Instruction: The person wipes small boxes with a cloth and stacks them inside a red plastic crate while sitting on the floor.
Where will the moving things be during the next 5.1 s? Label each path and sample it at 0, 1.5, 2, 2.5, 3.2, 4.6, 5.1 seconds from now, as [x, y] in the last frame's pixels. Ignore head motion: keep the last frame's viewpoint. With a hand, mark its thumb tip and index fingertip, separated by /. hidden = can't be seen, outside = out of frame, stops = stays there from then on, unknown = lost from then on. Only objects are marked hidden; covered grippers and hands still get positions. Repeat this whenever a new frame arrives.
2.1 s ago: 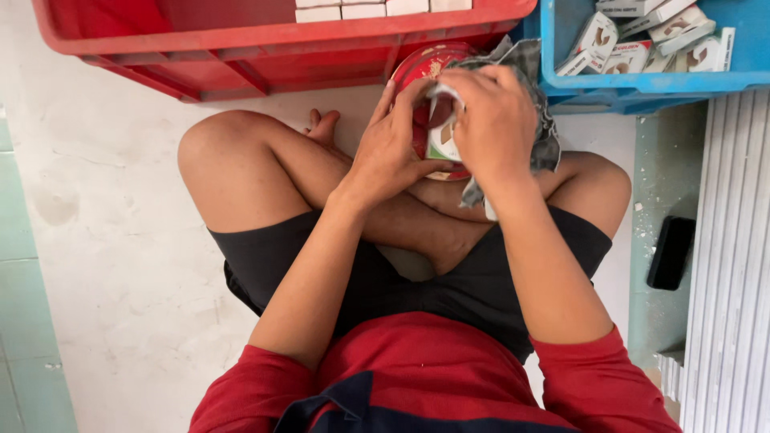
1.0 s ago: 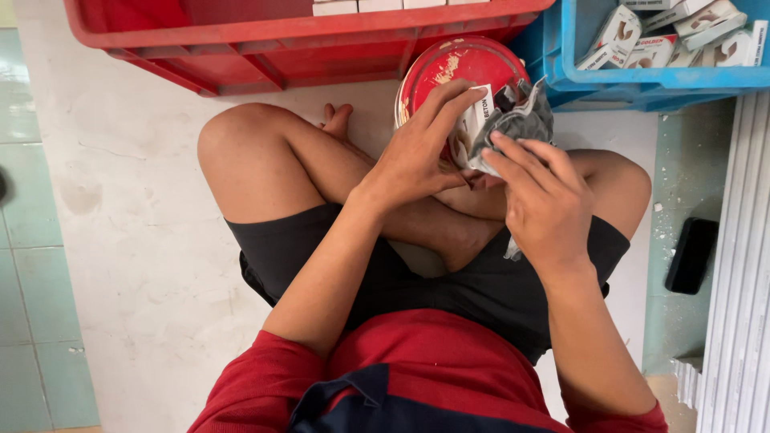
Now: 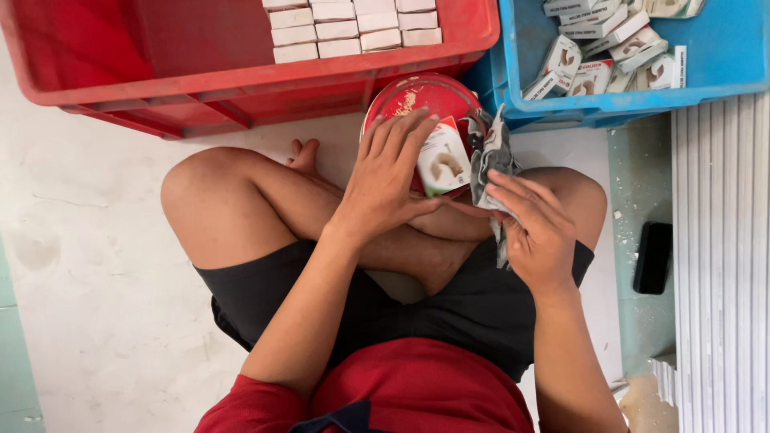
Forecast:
grey patterned cloth: [496, 166] [492, 120] [484, 167] [488, 106] [505, 178] [507, 155] [509, 154]
left hand: [447, 202]/[438, 120] [438, 190]/[416, 117] [450, 195]/[427, 111] [449, 198]/[417, 109] [429, 164]/[435, 133] [434, 177]/[446, 159] [428, 166]/[408, 112]
right hand: [496, 200]/[484, 186] [452, 137]/[439, 117] [492, 206]/[456, 192] [451, 130]/[418, 114] [519, 172]/[510, 142] [473, 173]/[467, 161] [485, 177]/[476, 153]

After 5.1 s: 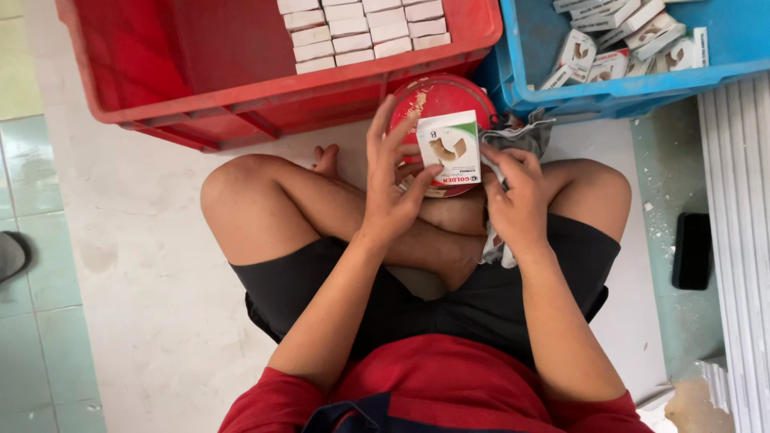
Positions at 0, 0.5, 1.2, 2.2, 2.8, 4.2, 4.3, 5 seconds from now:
grey patterned cloth: [517, 147] [485, 136] [509, 114] [505, 126] [526, 138] [548, 178] stops
left hand: [435, 160]/[412, 111] [431, 164]/[441, 136] [427, 152]/[430, 126] [431, 152]/[439, 140] [425, 162]/[441, 146] [440, 163]/[429, 120] [434, 162]/[425, 122] [441, 164]/[453, 139]
right hand: [495, 171]/[485, 148] [471, 176]/[448, 150] [500, 147]/[489, 111] [490, 166]/[470, 136] [523, 187]/[492, 167] [452, 164]/[444, 119] [446, 168]/[444, 115] [461, 159]/[469, 121]

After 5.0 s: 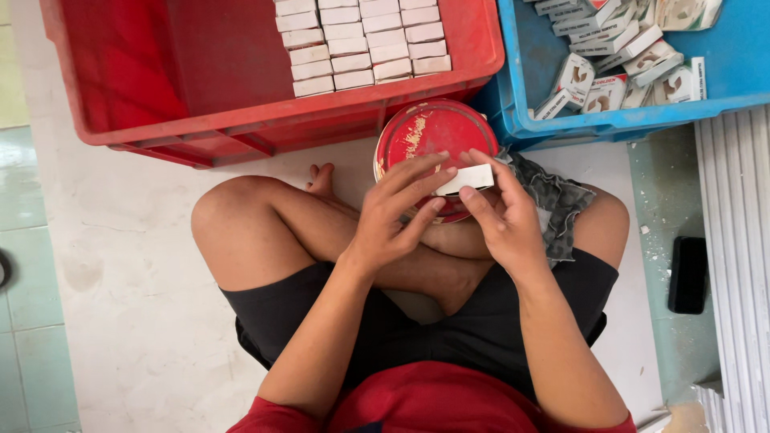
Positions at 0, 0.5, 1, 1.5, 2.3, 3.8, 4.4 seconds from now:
small white printed cardboard box: [464, 180] [467, 193] [469, 187] [467, 193] [458, 188] [463, 198] [467, 192]
left hand: [443, 198]/[456, 173] [448, 203]/[452, 187] [456, 196]/[457, 178] [451, 207]/[455, 184] [460, 204]/[456, 192] [465, 208]/[459, 195] [460, 193]/[469, 185]
right hand: [462, 190]/[471, 150] [459, 212]/[482, 157] [459, 206]/[483, 156] [464, 208]/[477, 161] [459, 211]/[470, 165] [460, 205]/[488, 190] [491, 188]/[480, 181]

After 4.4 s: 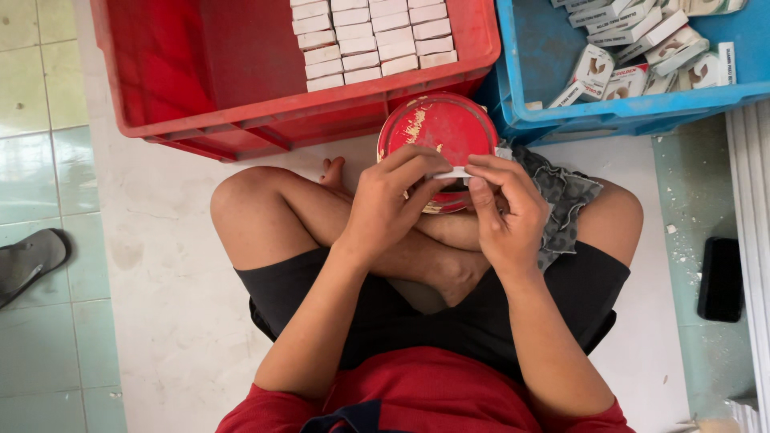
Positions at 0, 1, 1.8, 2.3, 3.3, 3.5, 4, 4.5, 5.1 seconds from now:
small white printed cardboard box: [454, 177] [445, 169] [447, 166] [449, 169] [447, 167] [446, 168] [438, 166] [449, 171] [442, 167]
clear plastic bag of white clips: hidden hidden hidden [441, 174] [444, 173] [445, 176] [438, 176] [457, 159] [442, 169]
left hand: [446, 177]/[454, 169] [446, 169]/[416, 159] [445, 166]/[419, 146] [416, 164]/[427, 156] [413, 169]/[433, 151] [416, 171]/[443, 155] [410, 177]/[435, 155] [417, 175]/[436, 148] [415, 175]/[433, 144]
right hand: [476, 173]/[468, 166] [462, 164]/[479, 154] [458, 173]/[471, 134] [462, 168]/[480, 133] [479, 170]/[465, 167] [478, 182]/[467, 167] [457, 175]/[471, 172] [480, 151]/[493, 146] [464, 167]/[466, 162]

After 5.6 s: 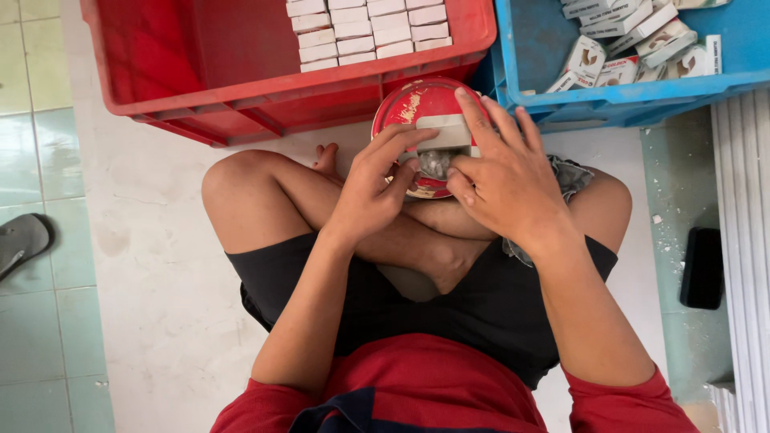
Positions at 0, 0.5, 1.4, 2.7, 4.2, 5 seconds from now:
small white printed cardboard box: [439, 156] [451, 145] [452, 150] [455, 146] [454, 138] [446, 155]
clear plastic bag of white clips: [436, 164] [450, 152] hidden hidden hidden hidden
left hand: [412, 162]/[437, 133] [407, 148]/[425, 121] [434, 148]/[452, 134] [433, 157]/[447, 142] [435, 152]/[445, 127] [443, 168]/[431, 114]
right hand: [456, 170]/[470, 188] [499, 156]/[501, 124] [473, 146]/[472, 141] [470, 150]/[464, 142] [466, 151]/[477, 140] [436, 136]/[469, 119]

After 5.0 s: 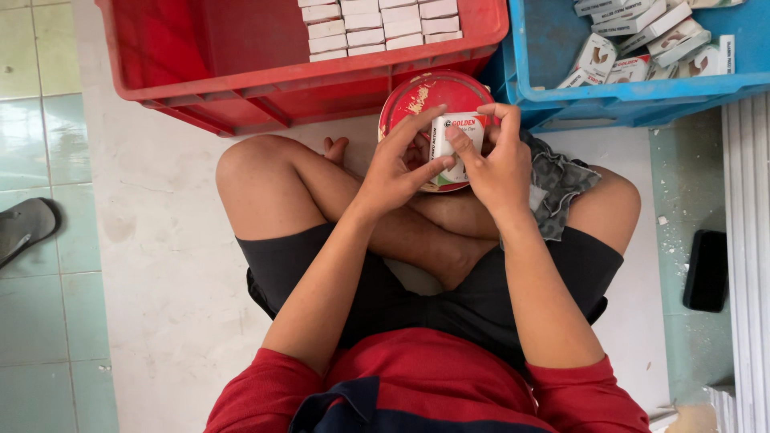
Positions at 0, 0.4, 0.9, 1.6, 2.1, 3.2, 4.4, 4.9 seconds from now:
small white printed cardboard box: [456, 148] [464, 153] [458, 147] [455, 142] [449, 146] [448, 150] [447, 149] [436, 144]
left hand: [452, 161]/[443, 106] [458, 182]/[454, 112] [447, 155]/[443, 101] [440, 186]/[438, 103] [437, 192]/[437, 114] [427, 194]/[434, 116] [426, 193]/[435, 118] [411, 190]/[417, 106]
right hand: [447, 128]/[480, 112] [484, 120]/[481, 111] [488, 120]/[484, 113] [450, 190]/[480, 101] [454, 192]/[475, 112] [454, 195]/[474, 111] [452, 192]/[476, 111] [449, 187]/[467, 94]

